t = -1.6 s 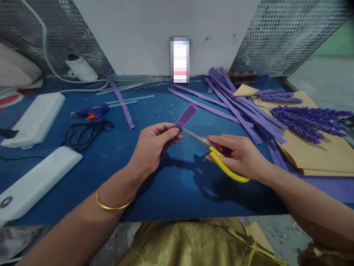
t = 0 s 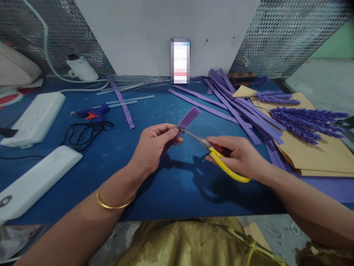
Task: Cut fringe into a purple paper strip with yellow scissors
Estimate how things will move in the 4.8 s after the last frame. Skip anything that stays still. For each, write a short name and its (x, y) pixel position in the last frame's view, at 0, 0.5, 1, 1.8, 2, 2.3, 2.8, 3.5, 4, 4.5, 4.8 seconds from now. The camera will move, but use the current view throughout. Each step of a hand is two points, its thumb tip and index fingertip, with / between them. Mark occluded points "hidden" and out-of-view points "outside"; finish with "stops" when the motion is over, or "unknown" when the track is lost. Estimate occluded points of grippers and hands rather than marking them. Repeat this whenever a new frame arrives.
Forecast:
right hand: (206, 158)/(203, 151) (205, 158)/(205, 152) (205, 159)/(201, 143) (204, 159)/(202, 145) (206, 158)/(202, 146) (206, 157)/(204, 148) (206, 159)/(206, 156) (205, 158)/(203, 150) (205, 158)/(203, 145) (205, 159)/(202, 148) (206, 158)/(204, 149)

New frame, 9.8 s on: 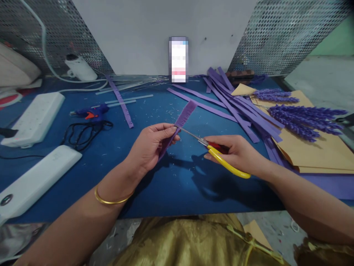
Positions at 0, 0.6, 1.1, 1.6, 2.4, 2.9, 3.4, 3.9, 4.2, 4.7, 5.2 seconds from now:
right hand: (204, 157)/(202, 152) (203, 156)/(201, 145) (203, 157)/(200, 146) (204, 156)/(202, 145) (205, 155)/(203, 147) (205, 156)/(203, 147) (204, 156)/(202, 150) (204, 155)/(204, 151) (204, 156)/(201, 143) stops

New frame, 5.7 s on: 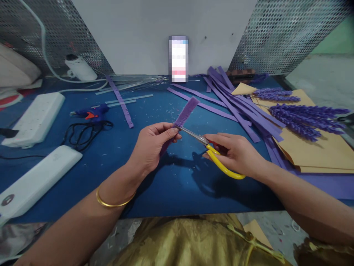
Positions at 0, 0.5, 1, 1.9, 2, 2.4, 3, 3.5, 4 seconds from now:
right hand: (204, 156)/(201, 143) (205, 156)/(202, 144) (205, 156)/(202, 146) (205, 156)/(202, 147) (205, 156)/(202, 148) (205, 156)/(202, 150) (204, 157)/(201, 142) (206, 156)/(203, 142) (204, 157)/(202, 145)

